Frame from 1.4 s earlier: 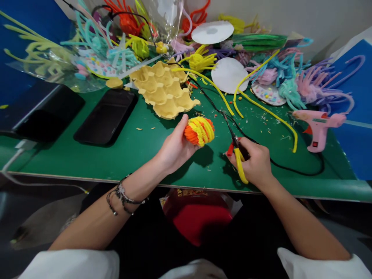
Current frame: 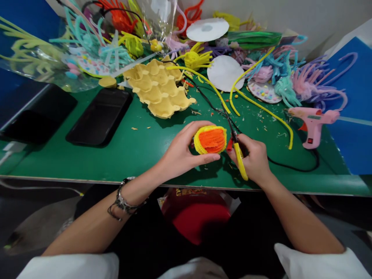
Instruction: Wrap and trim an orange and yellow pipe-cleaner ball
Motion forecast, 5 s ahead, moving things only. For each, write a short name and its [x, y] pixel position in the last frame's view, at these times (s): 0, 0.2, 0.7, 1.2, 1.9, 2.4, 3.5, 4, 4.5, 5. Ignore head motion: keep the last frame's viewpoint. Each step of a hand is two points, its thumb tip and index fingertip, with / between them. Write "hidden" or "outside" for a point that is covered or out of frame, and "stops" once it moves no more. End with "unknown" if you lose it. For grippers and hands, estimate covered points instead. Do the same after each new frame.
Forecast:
orange and yellow pipe-cleaner ball: [210, 140] [210, 141] [218, 152] [216, 157] [212, 155] [212, 150] [204, 148] [211, 152] [201, 138] [199, 139]
scissors with red and yellow handles: [236, 146] [243, 137] [252, 132] [246, 137] [243, 141] [241, 141] [254, 135] [249, 142] [231, 153] [230, 152]
left hand: [222, 157]/[214, 127] [223, 160]/[215, 130] [224, 171]/[228, 140] [225, 175]/[229, 148] [222, 164]/[220, 151] [223, 167]/[214, 135] [207, 157]/[209, 138] [217, 168]/[223, 144] [218, 155]/[206, 125] [218, 157]/[205, 123]
right hand: [224, 149]/[236, 153] [227, 143]/[233, 153] [235, 144]/[233, 145] [233, 151]/[233, 157] [230, 167]/[223, 152] [222, 155]/[221, 147] [240, 143]/[236, 140] [235, 147]/[229, 146] [228, 161]/[232, 159] [225, 159]/[232, 155]

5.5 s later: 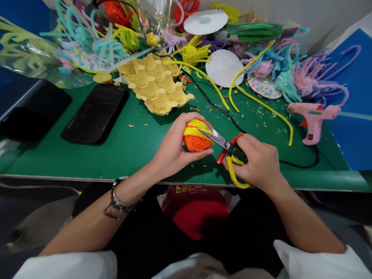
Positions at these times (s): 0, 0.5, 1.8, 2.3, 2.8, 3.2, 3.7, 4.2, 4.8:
orange and yellow pipe-cleaner ball: [198, 135] [199, 135] [201, 138] [200, 138] [201, 139] [201, 140] [201, 139] [202, 142] [198, 133]
scissors with red and yellow handles: [229, 148] [230, 149] [230, 149] [229, 149] [228, 150] [228, 151] [228, 150] [227, 151] [240, 136]
left hand: [216, 151]/[205, 121] [215, 150]/[205, 121] [213, 153]/[210, 124] [211, 152]/[209, 125] [211, 152]/[210, 127] [211, 153]/[210, 128] [210, 152]/[209, 127] [212, 155]/[211, 130] [201, 127]/[208, 133]
right hand: [224, 155]/[233, 149] [224, 156]/[235, 151] [223, 156]/[237, 149] [222, 155]/[236, 153] [217, 165]/[232, 155] [217, 164]/[233, 154] [216, 167]/[232, 155] [215, 167]/[234, 157] [231, 140]/[243, 144]

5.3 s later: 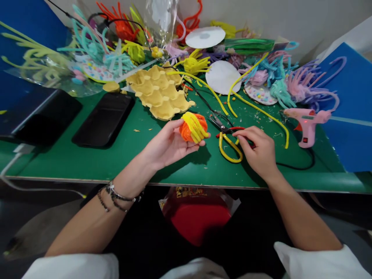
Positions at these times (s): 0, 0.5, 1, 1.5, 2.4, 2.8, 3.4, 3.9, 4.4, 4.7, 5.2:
orange and yellow pipe-cleaner ball: [194, 128] [195, 129] [196, 138] [199, 142] [195, 140] [196, 142] [196, 141] [198, 144] [197, 139] [199, 138] [201, 141]
scissors with red and yellow handles: [227, 133] [227, 133] [227, 133] [227, 135] [226, 154] [226, 156] [227, 155] [226, 158] [234, 151] [226, 156] [229, 156]
left hand: [187, 118]/[205, 125] [189, 119]/[204, 127] [204, 132]/[202, 136] [208, 149]/[204, 132] [204, 147]/[207, 125] [203, 152]/[207, 130] [206, 148]/[208, 130] [208, 151]/[210, 132] [200, 130]/[206, 133] [195, 125]/[201, 123] [196, 131]/[209, 130]
right hand: [240, 136]/[233, 137] [235, 140]/[229, 144] [210, 219]/[202, 220] [236, 149]/[237, 141] [215, 166]/[228, 159] [215, 169]/[231, 164] [220, 161]/[235, 166] [213, 169]/[228, 160] [217, 166]/[232, 155] [212, 170]/[229, 159] [216, 166]/[233, 160]

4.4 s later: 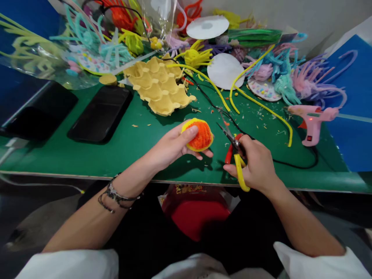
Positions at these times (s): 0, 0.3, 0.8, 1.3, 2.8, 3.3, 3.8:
scissors with red and yellow handles: [237, 148] [227, 154] [231, 154] [229, 151] [228, 148] stops
left hand: [201, 126]/[208, 130] [196, 120]/[203, 118] [196, 126]/[211, 126] [198, 125]/[211, 130] [201, 124]/[209, 130] stops
right hand: [218, 164]/[234, 153] [213, 167]/[230, 157] [217, 163]/[234, 158] [214, 164]/[232, 153] [225, 150]/[232, 152] [224, 150]/[236, 152] [220, 153]/[233, 154]

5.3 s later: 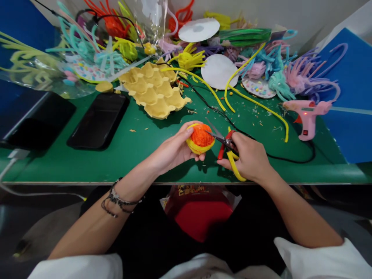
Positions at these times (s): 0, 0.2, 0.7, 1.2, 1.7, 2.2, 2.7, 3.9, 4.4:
left hand: [199, 125]/[203, 127] [199, 129]/[204, 126] [200, 129]/[205, 125] [200, 128]/[201, 123] [204, 135]/[201, 122] [212, 145]/[197, 126] [213, 149]/[194, 126] [209, 148]/[204, 120] [210, 148]/[205, 121]
right hand: [213, 159]/[229, 149] [212, 160]/[228, 148] [214, 158]/[231, 151] [216, 156]/[235, 158] [218, 155]/[231, 150] [216, 155]/[230, 144] [217, 155]/[232, 146] [218, 150]/[231, 144] [218, 151]/[231, 143]

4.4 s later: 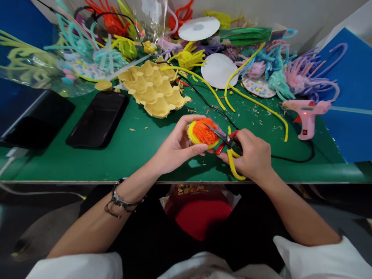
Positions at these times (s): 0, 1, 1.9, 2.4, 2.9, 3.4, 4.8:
left hand: [210, 147]/[205, 120] [213, 148]/[203, 128] [213, 149]/[203, 125] [211, 152]/[206, 126] [211, 150]/[205, 124] [211, 150]/[206, 126] [212, 149]/[204, 124]
right hand: [218, 150]/[231, 142] [219, 150]/[233, 146] [219, 149]/[234, 148] [218, 152]/[234, 144] [221, 151]/[236, 149] [217, 158]/[234, 145] [222, 149]/[239, 150]

